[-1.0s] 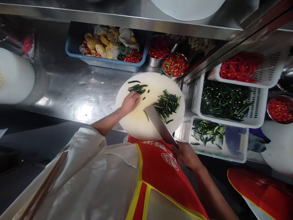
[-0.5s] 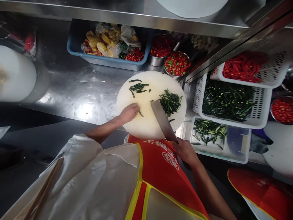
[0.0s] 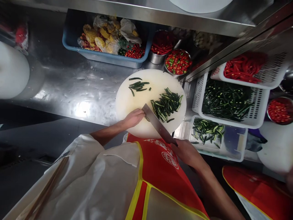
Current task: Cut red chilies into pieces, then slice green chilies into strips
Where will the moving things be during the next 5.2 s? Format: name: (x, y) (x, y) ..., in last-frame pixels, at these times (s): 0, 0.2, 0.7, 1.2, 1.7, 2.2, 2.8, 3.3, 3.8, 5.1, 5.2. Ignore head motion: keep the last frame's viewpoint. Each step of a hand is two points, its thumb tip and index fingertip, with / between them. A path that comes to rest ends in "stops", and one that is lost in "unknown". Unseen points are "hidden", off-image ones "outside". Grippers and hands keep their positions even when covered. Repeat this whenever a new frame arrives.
steel cleaver with black handle: (159, 125) (159, 125) (157, 117) (161, 121) (157, 121) (156, 128) (159, 121) (155, 113) (158, 124) (154, 112) (159, 112)
green chili: hidden hidden hidden hidden hidden hidden hidden hidden (138, 94) (147, 113) (147, 111)
left hand: (144, 117)/(145, 117) (144, 117)/(146, 118) (141, 113)/(143, 113) (138, 106)/(140, 107) (146, 119)/(147, 119) (141, 92)/(142, 92) (147, 117)/(148, 117) (146, 115)/(147, 115) (137, 97)/(138, 99) (147, 118)/(146, 115) (146, 112)/(145, 110)
right hand: (172, 143)/(173, 149) (172, 143)/(173, 149) (165, 135)/(166, 139) (170, 139)/(171, 144) (167, 138)/(167, 143) (170, 144)/(171, 150) (171, 141)/(173, 147) (165, 132)/(165, 136) (170, 143)/(171, 149) (162, 130)/(163, 136) (165, 131)/(166, 137)

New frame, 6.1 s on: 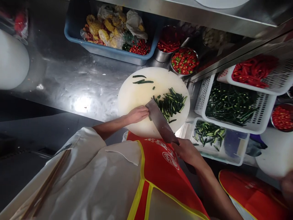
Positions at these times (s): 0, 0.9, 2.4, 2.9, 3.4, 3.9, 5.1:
steel cleaver with black handle: (162, 122) (156, 124) (156, 122) (157, 117) (153, 108) (156, 121) (176, 110)
green chili: (140, 76) (140, 76) (140, 76) (140, 76) (140, 76) (139, 82) (149, 111)
green chili: hidden hidden (140, 88) (147, 112) (148, 112) hidden hidden
left hand: (149, 116)/(149, 116) (142, 89)/(144, 89) (138, 88)/(140, 89) (146, 112)/(146, 113) (147, 113)/(146, 114) (137, 81)/(139, 84) (148, 113)/(149, 113)
right hand: (173, 142)/(173, 150) (167, 142)/(168, 149) (168, 141)/(168, 147) (167, 136)/(167, 140) (161, 127)/(161, 133) (167, 139)/(168, 146) (175, 136)/(173, 131)

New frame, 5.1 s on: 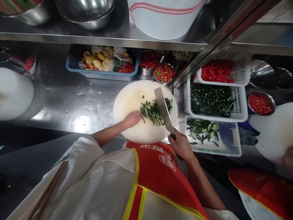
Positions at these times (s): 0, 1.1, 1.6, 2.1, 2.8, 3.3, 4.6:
steel cleaver with black handle: (164, 112) (167, 124) (181, 132) (233, 156) (212, 159) (211, 170) (180, 147)
large bunch of green chili strips: (156, 111) (159, 116) (177, 115) (212, 138) (208, 132) stops
left hand: (142, 119)/(143, 119) (170, 112)/(169, 102) (188, 114)/(189, 108) (219, 143)/(220, 138) (175, 125)/(174, 124) unknown
right hand: (169, 135)/(167, 131) (161, 135)/(162, 135) (177, 142)/(177, 143) (215, 162)/(214, 164) (198, 172)/(196, 173) (198, 181)/(193, 182) (180, 168)/(176, 169)

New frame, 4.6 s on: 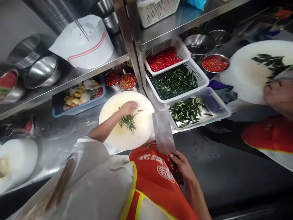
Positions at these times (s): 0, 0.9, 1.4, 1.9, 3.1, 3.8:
steel cleaver with black handle: (164, 135) (135, 126) (177, 125) (199, 118) (149, 119) (156, 120)
small bunch of green chili strips: (128, 122) (127, 123) (173, 115) hidden hidden hidden
left hand: (139, 107)/(140, 106) (133, 117)/(129, 113) (183, 113)/(182, 107) (151, 98)/(152, 97) (158, 84)/(158, 82) (180, 87)/(185, 74)
right hand: (170, 154)/(170, 157) (138, 139)/(141, 141) (172, 142)/(175, 145) (191, 134)/(193, 135) (157, 135)/(158, 136) (162, 124)/(159, 125)

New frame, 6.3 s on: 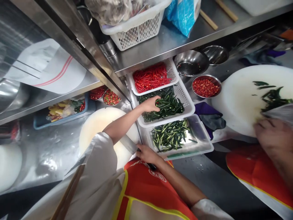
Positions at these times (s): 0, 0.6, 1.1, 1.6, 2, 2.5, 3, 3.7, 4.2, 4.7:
steel cleaver with black handle: (129, 144) (128, 144) (128, 137) (122, 141) (125, 145) (125, 146) (131, 145) (128, 142) (127, 143) (125, 133)
handful of whole green chilies: (160, 104) (158, 101) (102, 125) (103, 129) (100, 128) (100, 128) (95, 132) (93, 147) (88, 147) (88, 147)
green chili: hidden hidden hidden (104, 139) (107, 139) (118, 147) (119, 142) stops
green chili: hidden hidden hidden hidden hidden hidden hidden (97, 125) (108, 127) (107, 118)
left hand: (159, 110)/(161, 99) (152, 113)/(157, 96) (100, 135)/(103, 125) (93, 135)/(96, 127) (104, 139)/(106, 139) (114, 148)/(119, 146) (112, 132)/(113, 128) (105, 142)/(106, 136) (109, 127)/(111, 127) (108, 119)/(112, 118)
right hand: (138, 153)/(135, 153) (136, 155)/(135, 156) (133, 154)/(136, 155) (125, 161)/(128, 162) (127, 165)/(131, 164) (135, 160)/(137, 158) (138, 160)/(140, 159) (134, 158)/(136, 157) (132, 161)/(133, 157) (132, 148)/(132, 143)

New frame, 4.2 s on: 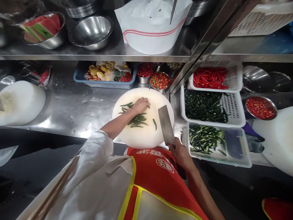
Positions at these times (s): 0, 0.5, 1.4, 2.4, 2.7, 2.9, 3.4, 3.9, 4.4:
steel cleaver with black handle: (167, 127) (168, 117) (163, 108) (162, 109) (159, 106) (164, 108) (167, 113) (163, 113) (164, 114)
green chili: (155, 124) (155, 124) (155, 124) (155, 124) (155, 124) (155, 124) (156, 125) (152, 108) (152, 109)
green chili: (148, 105) (152, 97) (154, 102) (154, 105) (153, 105) (153, 105) (153, 105) hidden hidden
left hand: (147, 106)/(149, 107) (152, 98)/(155, 99) (153, 102)/(154, 104) (154, 107)/(154, 109) (153, 107)/(153, 109) (147, 105)/(148, 106) (153, 120)/(155, 122) (151, 108)/(153, 109) (152, 107)/(152, 109)
right hand: (171, 144)/(170, 142) (174, 133)/(172, 129) (170, 121)/(170, 121) (171, 123)/(170, 123) (166, 119)/(166, 118) (171, 122)/(171, 121) (176, 129)/(176, 129) (172, 127)/(172, 128) (171, 127)/(171, 127)

